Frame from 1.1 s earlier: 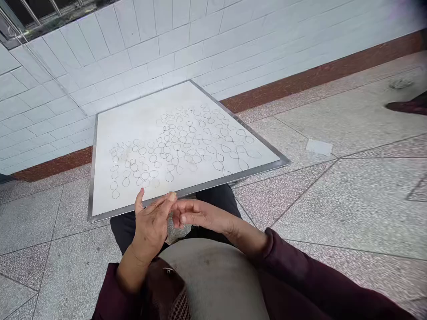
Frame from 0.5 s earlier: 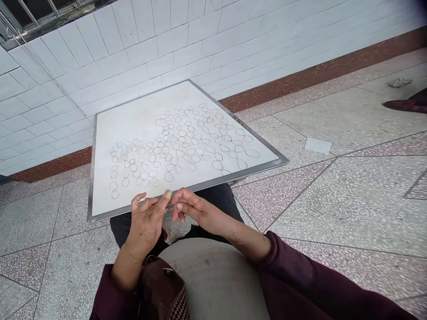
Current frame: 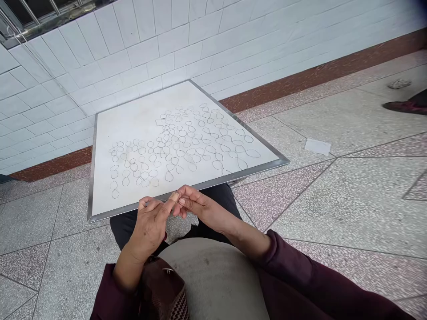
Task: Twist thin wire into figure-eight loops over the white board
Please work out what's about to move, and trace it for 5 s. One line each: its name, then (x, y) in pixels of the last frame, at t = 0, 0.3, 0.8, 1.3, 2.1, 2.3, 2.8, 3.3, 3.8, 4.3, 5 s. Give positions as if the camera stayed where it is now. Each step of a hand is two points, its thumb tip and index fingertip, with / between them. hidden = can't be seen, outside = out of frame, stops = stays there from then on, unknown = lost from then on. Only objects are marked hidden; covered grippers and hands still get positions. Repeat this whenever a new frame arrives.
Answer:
thin silver wire: (176, 204) (176, 203) (166, 206) (166, 206) (165, 201) (163, 201) (163, 205) (162, 205) (166, 201) (161, 206) (164, 215)
left hand: (164, 209)/(177, 193) (165, 211)/(174, 192) (166, 213)/(175, 195) (170, 214)/(188, 201) (166, 208)/(146, 187) (163, 209)/(147, 189) (163, 210)/(152, 191) (161, 207)/(153, 192) (162, 210)/(158, 196) (157, 209)/(156, 197) (164, 219)/(162, 194)
right hand: (178, 198)/(176, 203) (179, 197)/(177, 201) (171, 205)/(175, 208) (174, 202)/(175, 205) (167, 200)/(171, 201) (166, 199)/(169, 201) (166, 203)/(164, 202) (165, 204)/(163, 200) (168, 198)/(171, 193) (165, 205)/(164, 203) (167, 215)/(168, 216)

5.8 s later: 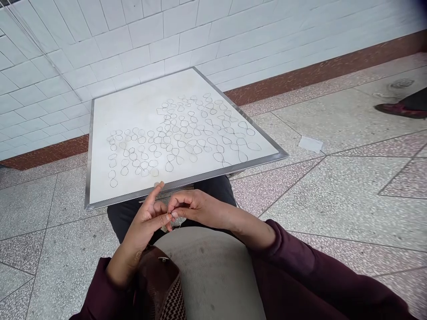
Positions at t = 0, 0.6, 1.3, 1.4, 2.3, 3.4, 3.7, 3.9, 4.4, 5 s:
thin silver wire: (169, 212) (168, 211) (166, 206) (165, 205) (161, 203) stops
left hand: (171, 213)/(163, 183) (171, 212)/(165, 187) (165, 208)/(157, 187) (163, 206)/(154, 187) (167, 211)/(161, 189) (160, 204)/(155, 186) (162, 205)/(154, 184) (164, 206)/(155, 184) (162, 205)/(158, 184) (161, 203)/(154, 183)
right hand: (170, 212)/(172, 218) (171, 212)/(175, 219) (172, 205)/(167, 202) (172, 201)/(166, 201) (165, 199)/(162, 202) (164, 201)/(161, 205) (165, 201)/(161, 207) (166, 201)/(164, 208) (166, 199)/(165, 207) (164, 198)/(161, 205)

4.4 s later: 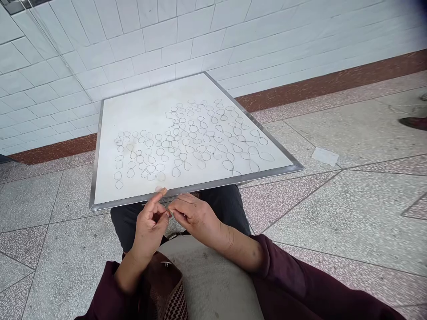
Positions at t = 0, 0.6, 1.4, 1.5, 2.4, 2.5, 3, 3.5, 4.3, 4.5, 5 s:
left hand: (169, 211)/(165, 190) (169, 210)/(161, 188) (166, 212)/(161, 192) (163, 211)/(157, 191) (153, 204)/(148, 188) (154, 206)/(149, 189) (158, 209)/(157, 195) (166, 214)/(159, 195) (168, 213)/(164, 196) (165, 210)/(163, 196) (162, 209)/(157, 192)

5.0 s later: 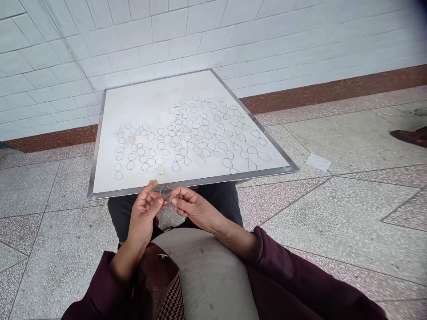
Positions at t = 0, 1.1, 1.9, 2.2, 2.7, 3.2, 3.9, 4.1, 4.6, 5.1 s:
thin silver wire: (166, 194) (168, 186) (165, 197) (166, 201) (168, 199) (170, 203) (170, 201) (169, 197) stops
left hand: (162, 198)/(157, 182) (166, 191)/(158, 180) (168, 202)/(159, 179) (170, 206)/(162, 180) (171, 202)/(163, 182) (174, 206)/(167, 186) (174, 209)/(170, 190) (170, 202)/(163, 184) (169, 201)/(162, 185) (165, 198)/(157, 183)
right hand: (171, 199)/(172, 200) (169, 193)/(170, 194) (171, 195)/(163, 197) (173, 201)/(166, 204) (174, 200)/(167, 203) (175, 202)/(169, 209) (175, 204)/(168, 210) (173, 196)/(173, 200) (172, 194)/(172, 198) (167, 198)/(167, 197)

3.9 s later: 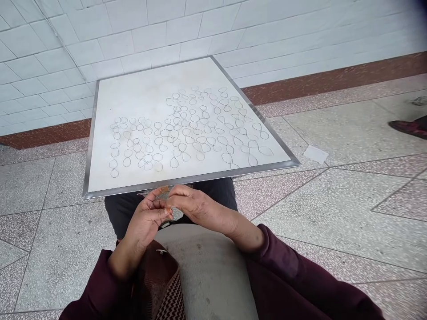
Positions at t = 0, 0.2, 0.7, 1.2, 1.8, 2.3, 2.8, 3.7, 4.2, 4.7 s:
left hand: (171, 210)/(167, 189) (167, 203)/(160, 183) (165, 202)/(159, 184) (161, 198)/(154, 182) (161, 198)/(153, 184) (161, 197)/(153, 184) (167, 199)/(161, 186) (158, 192)/(158, 177) (169, 199)/(163, 177) (172, 207)/(167, 183)
right hand: (173, 204)/(165, 211) (170, 196)/(171, 201) (169, 194)/(169, 198) (164, 199)/(164, 197) (165, 199)/(164, 194) (164, 199)/(160, 197) (165, 199)/(166, 198) (171, 196)/(173, 198) (171, 199)/(173, 200) (172, 208)/(172, 208)

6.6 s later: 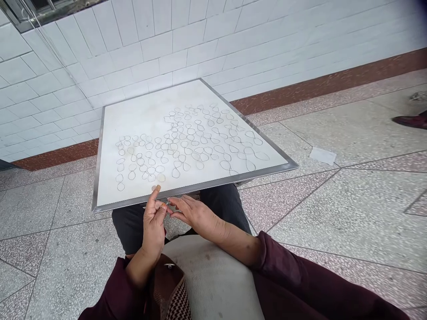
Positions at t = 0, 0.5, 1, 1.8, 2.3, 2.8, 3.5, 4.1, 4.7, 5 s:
thin silver wire: (167, 204) (169, 205) (172, 203) (174, 208) (176, 209) (179, 213) (177, 211) (174, 211) stops
left hand: (164, 202)/(158, 186) (171, 204)/(163, 186) (174, 206)/(164, 191) (177, 209)/(170, 194) (178, 213)/(169, 192) (183, 217)/(176, 196) (179, 214)/(172, 194) (181, 217)/(171, 194) (176, 212)/(168, 195) (177, 211)/(169, 196)
right hand: (170, 213)/(166, 203) (175, 205)/(172, 204) (179, 201)/(175, 201) (177, 205)/(172, 207) (178, 209)/(171, 208) (183, 213)/(183, 214) (179, 209)/(173, 208) (178, 208)/(170, 208) (177, 209)/(175, 208) (174, 208)/(178, 210)

